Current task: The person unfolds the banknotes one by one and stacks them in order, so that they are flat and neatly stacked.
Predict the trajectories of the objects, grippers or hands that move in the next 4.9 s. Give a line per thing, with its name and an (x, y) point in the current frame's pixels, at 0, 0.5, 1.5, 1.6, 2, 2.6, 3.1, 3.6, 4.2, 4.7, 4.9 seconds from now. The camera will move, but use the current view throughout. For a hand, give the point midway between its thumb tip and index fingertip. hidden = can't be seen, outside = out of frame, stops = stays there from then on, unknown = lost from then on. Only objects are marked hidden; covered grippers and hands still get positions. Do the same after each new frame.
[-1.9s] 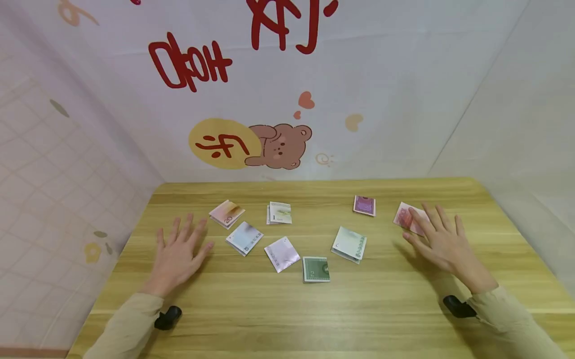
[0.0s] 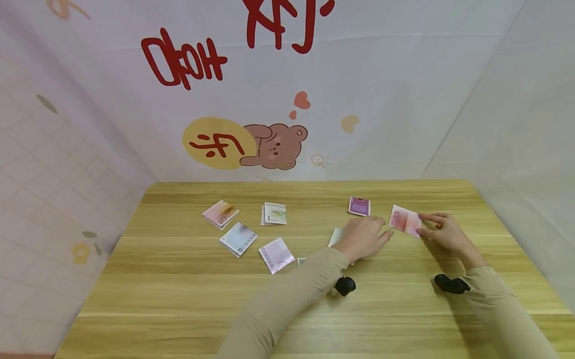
pink 100 banknote: (406, 221) (407, 221) (407, 230) (405, 229) (402, 228) (395, 227) (389, 228) (372, 236) (353, 242) (355, 239) (357, 235)
left hand: (390, 231) (400, 224) (402, 223) (401, 225) (395, 227) (389, 229) (389, 243) (372, 241) (353, 238) (338, 232) (331, 227)
right hand: (422, 223) (422, 223) (418, 230) (417, 232) (419, 229) (403, 225) (400, 229) (377, 239) (357, 249) (373, 241) (384, 238)

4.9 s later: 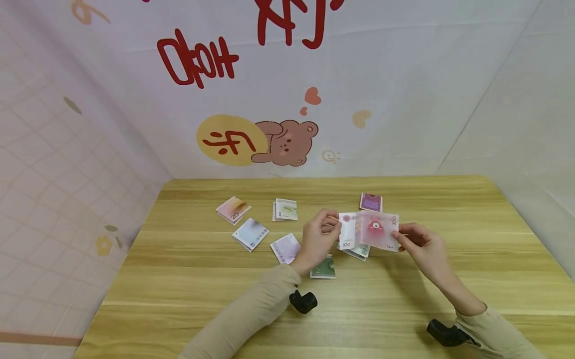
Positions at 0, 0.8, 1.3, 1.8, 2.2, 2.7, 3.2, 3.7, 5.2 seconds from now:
pink 100 banknote: (368, 230) (382, 239) (398, 242) (415, 244) (417, 245) (415, 242) (412, 243) (412, 243) (420, 241)
light green 50 banknote: (358, 252) (358, 252) (358, 252) (358, 252) (358, 252) (358, 252) (358, 252) (358, 252) (347, 235)
left hand: (342, 223) (353, 231) (377, 235) (392, 238) (393, 241) (390, 239) (388, 242) (379, 236) (336, 238)
right hand: (396, 234) (417, 239) (432, 243) (445, 241) (445, 242) (441, 241) (438, 240) (437, 235) (360, 241)

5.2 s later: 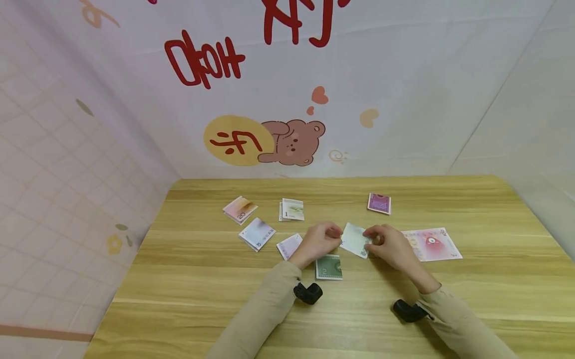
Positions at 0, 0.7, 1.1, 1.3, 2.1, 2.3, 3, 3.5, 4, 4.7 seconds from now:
light green 50 banknote: (355, 240) (357, 238) (345, 219) (349, 220) (349, 218) (351, 225) (355, 227) (356, 228) (357, 229) (370, 234)
left hand: (343, 239) (348, 238) (337, 225) (342, 227) (355, 230) (358, 233) (345, 219) (335, 220) (331, 222) (343, 227)
right hand: (368, 242) (365, 242) (363, 244) (359, 238) (358, 233) (357, 237) (366, 233) (383, 230) (386, 235) (405, 235)

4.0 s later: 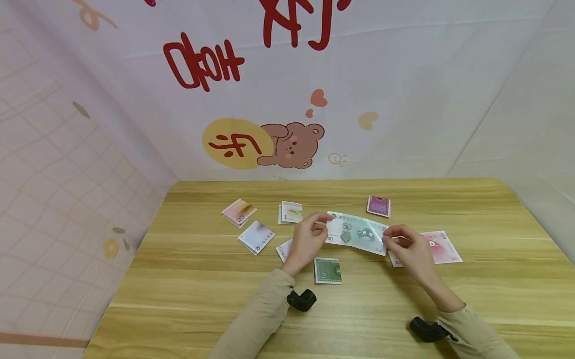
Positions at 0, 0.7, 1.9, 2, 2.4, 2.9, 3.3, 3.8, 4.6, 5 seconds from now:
light green 50 banknote: (357, 233) (370, 237) (418, 245) (421, 247) stops
left hand: (330, 226) (342, 230) (390, 244) (393, 245) (394, 249) (394, 247) (395, 246) (393, 244) (385, 247) (359, 238)
right hand: (386, 238) (405, 239) (447, 239) (448, 239) (448, 244) (446, 243) (447, 242) (446, 243) (447, 243) (446, 236)

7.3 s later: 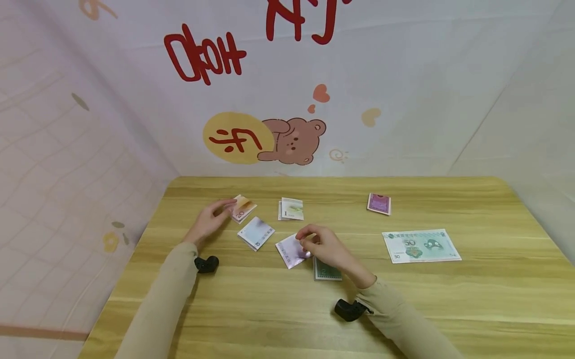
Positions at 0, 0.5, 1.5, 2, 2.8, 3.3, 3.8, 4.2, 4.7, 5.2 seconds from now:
orange-brown 20 banknote: (242, 208) (242, 212) (238, 218) (238, 219) (230, 208) (247, 207) (260, 207) (280, 209) (292, 213) (300, 215)
left hand: (233, 206) (234, 217) (232, 216) (235, 213) (218, 203) (237, 198) (253, 198) (275, 205) (292, 213) (300, 216)
right hand: (301, 243) (290, 245) (243, 221) (244, 223) (244, 224) (253, 223) (265, 219) (282, 210) (291, 213) (300, 216)

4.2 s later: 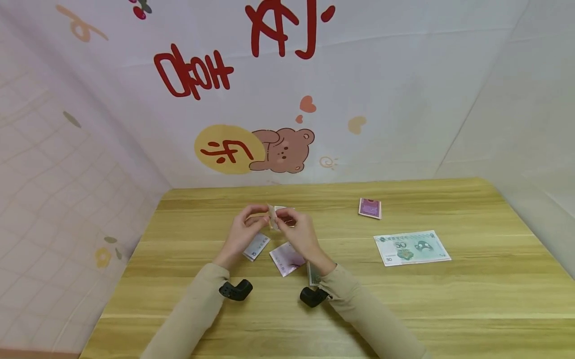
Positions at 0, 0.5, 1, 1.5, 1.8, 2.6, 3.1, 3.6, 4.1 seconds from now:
orange-brown 20 banknote: (272, 217) (284, 221) (292, 222) (303, 228) (310, 231) (335, 238) (350, 240) (372, 241) (399, 238)
left hand: (267, 213) (284, 221) (292, 223) (303, 229) (306, 228) (314, 238) (327, 240) (349, 244) (375, 242)
right hand: (274, 218) (283, 221) (292, 223) (307, 228) (317, 228) (355, 231) (377, 233) (402, 231) (429, 229)

